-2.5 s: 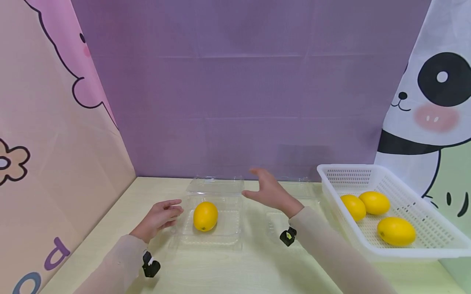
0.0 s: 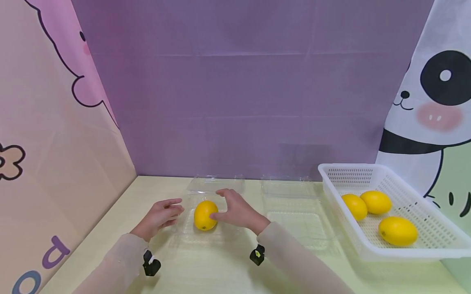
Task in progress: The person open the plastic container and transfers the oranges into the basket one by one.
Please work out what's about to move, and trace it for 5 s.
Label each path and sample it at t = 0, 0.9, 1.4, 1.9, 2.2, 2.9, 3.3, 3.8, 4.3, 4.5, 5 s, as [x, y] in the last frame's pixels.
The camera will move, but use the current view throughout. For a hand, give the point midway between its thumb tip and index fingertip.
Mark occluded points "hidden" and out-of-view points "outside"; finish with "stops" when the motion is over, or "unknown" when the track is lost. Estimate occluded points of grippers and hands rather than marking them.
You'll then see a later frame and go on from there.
yellow-orange citrus fruit: [205, 216] [205, 216] [205, 215] [205, 215] [206, 216] [208, 215] [209, 212] [213, 209] [219, 206] [222, 204] [232, 200]
right hand: [208, 202] [200, 206] [199, 210] [199, 210] [199, 211] [201, 209] [202, 208] [206, 205] [212, 201] [214, 200] [225, 196]

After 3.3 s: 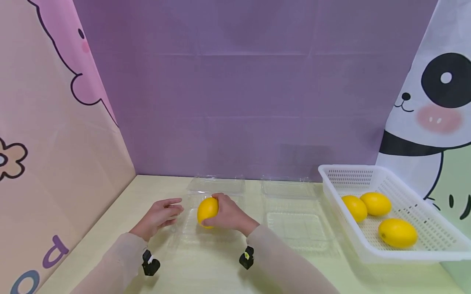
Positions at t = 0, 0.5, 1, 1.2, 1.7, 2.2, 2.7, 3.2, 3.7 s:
yellow-orange citrus fruit: [209, 212] [212, 209] [218, 206] [221, 204] [232, 200] [241, 195] [258, 184] [274, 178] [293, 171]
right hand: [202, 207] [206, 205] [212, 201] [214, 201] [225, 196] [234, 192] [250, 182] [265, 175] [284, 168]

